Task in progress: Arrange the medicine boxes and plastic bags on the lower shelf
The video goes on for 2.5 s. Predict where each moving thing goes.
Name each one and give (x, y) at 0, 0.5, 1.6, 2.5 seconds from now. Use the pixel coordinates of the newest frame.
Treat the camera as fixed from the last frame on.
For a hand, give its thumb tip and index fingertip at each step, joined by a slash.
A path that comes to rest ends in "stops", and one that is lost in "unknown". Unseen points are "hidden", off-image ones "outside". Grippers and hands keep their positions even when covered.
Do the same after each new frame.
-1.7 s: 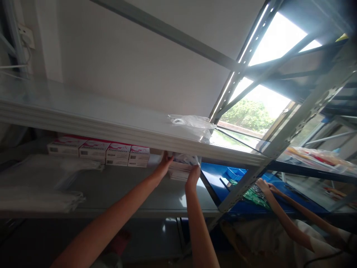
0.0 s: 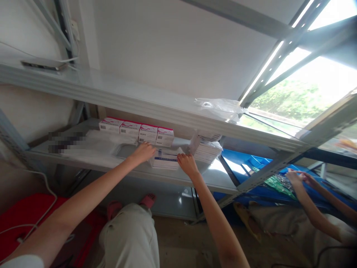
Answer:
clear plastic bag: (166, 156) (164, 158) (167, 164) (167, 169)
left hand: (154, 151)/(153, 152) (159, 157)/(162, 157) (151, 150)/(154, 150) (158, 157)/(160, 153)
right hand: (178, 158)/(178, 159) (169, 158)/(167, 156) (177, 155)/(175, 158) (177, 165)/(178, 156)

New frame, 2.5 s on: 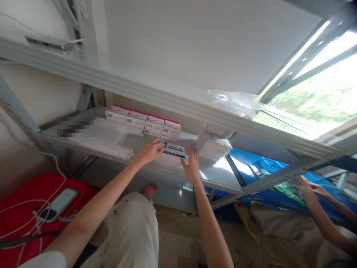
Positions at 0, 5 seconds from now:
stack of white and blue medicine boxes: (174, 153) (175, 121)
left hand: (164, 150)/(166, 146) (157, 125)/(157, 119)
right hand: (183, 160)/(185, 150) (176, 141)/(178, 133)

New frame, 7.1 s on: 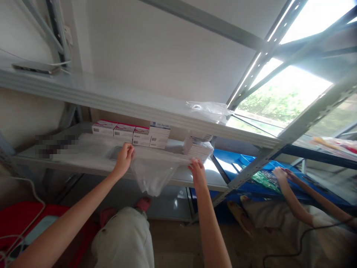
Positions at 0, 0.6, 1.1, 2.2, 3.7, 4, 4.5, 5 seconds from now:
clear plastic bag: (156, 170) (156, 164) (154, 167) (159, 165) (168, 164) (163, 163) (163, 164) (158, 158)
left hand: (133, 148)/(132, 150) (140, 146)/(139, 144) (142, 168)/(143, 168) (138, 163)/(139, 165) (156, 161)/(158, 151) (159, 166)/(160, 159) (157, 163)/(158, 156) (153, 159)/(150, 153)
right hand: (192, 160)/(193, 162) (182, 159)/(184, 157) (161, 171)/(163, 168) (180, 168)/(179, 170) (193, 170)/(192, 163) (164, 164)/(169, 154) (175, 171)/(177, 164) (158, 156)/(158, 153)

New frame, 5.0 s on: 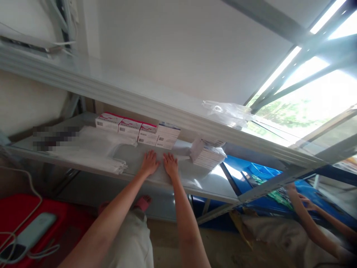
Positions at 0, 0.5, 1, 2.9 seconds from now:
clear plastic bag: (162, 162) (162, 162) (162, 162) (159, 174)
left hand: (159, 161)/(155, 154) (159, 161)/(155, 152) (159, 161)/(155, 152) (146, 177)/(149, 184)
right hand: (164, 158)/(164, 154) (178, 161)/(180, 157) (180, 161)/(181, 156) (169, 160)/(172, 160)

